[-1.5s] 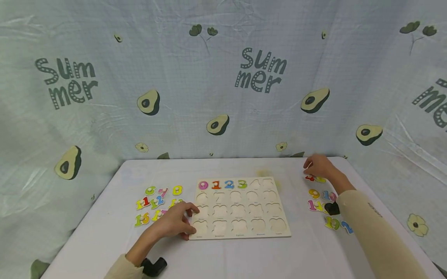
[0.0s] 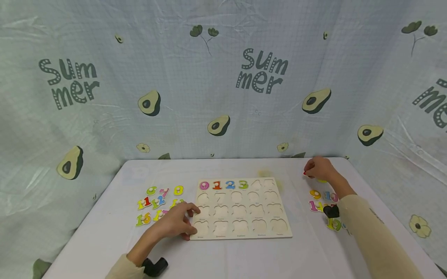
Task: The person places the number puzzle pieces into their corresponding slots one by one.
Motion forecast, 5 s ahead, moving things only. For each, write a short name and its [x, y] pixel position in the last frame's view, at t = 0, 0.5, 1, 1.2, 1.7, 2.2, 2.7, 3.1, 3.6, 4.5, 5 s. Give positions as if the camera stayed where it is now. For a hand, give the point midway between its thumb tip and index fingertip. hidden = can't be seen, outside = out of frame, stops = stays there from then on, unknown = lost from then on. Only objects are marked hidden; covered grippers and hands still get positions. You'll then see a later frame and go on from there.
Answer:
red number 4 puzzle piece: [306, 174] [291, 171] [272, 174] [266, 176] [256, 182] stops
right hand: [303, 173] [288, 171] [270, 174] [264, 176] [254, 182] [251, 183] [251, 184] [251, 185] [250, 185] [251, 185] [268, 172]

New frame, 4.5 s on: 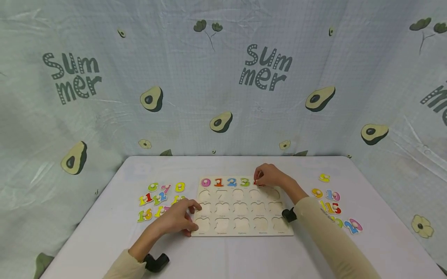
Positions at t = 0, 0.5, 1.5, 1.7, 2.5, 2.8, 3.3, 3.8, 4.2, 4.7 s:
yellow number 5 puzzle piece: [325, 177] [325, 177] [325, 180] [324, 180] [316, 172] [305, 168] [283, 171] [270, 179] stops
right hand: [253, 182] [271, 169] [321, 176] [321, 177] [313, 170] [301, 167] [279, 169] [267, 178] stops

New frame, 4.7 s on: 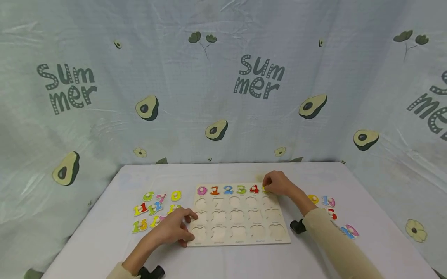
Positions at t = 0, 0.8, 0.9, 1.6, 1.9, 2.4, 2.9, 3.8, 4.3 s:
left hand: [194, 230] [194, 230] [194, 229] [194, 229] [194, 229] [195, 226] [163, 193] [146, 196] [146, 196]
right hand: [262, 187] [262, 189] [262, 188] [272, 210] [275, 220] [275, 228] stops

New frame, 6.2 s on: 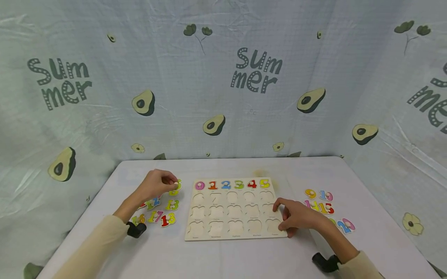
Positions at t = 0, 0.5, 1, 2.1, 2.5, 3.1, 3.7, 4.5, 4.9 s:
green number 6 puzzle piece: [177, 184] [189, 190] [197, 197] stops
left hand: [174, 185] [186, 190] [194, 196] [196, 199] [197, 199] [197, 199] [198, 199] [168, 179] [160, 189]

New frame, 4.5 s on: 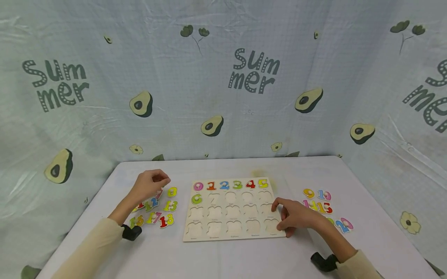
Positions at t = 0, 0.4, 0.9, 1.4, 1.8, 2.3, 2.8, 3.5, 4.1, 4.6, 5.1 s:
pink number 7 puzzle piece: [158, 194] [158, 194] [159, 193] [158, 193] [158, 192] [164, 187] [185, 187] [209, 194] [214, 198] stops
left hand: [167, 180] [158, 190] [158, 193] [158, 193] [159, 191] [163, 187] [183, 188] [206, 193] [214, 197] stops

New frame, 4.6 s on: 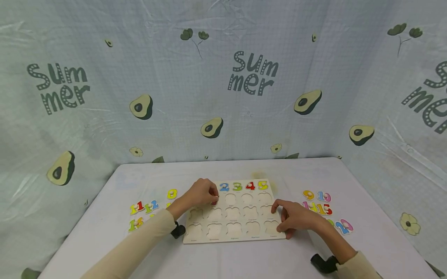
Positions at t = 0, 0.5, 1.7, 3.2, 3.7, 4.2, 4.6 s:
yellow number 8 puzzle piece: [172, 194] [172, 194] [172, 195] [191, 186] [211, 183] [224, 191] [229, 195]
left hand: [215, 199] [215, 198] [172, 188] [187, 185] [208, 184] [222, 191] [227, 194]

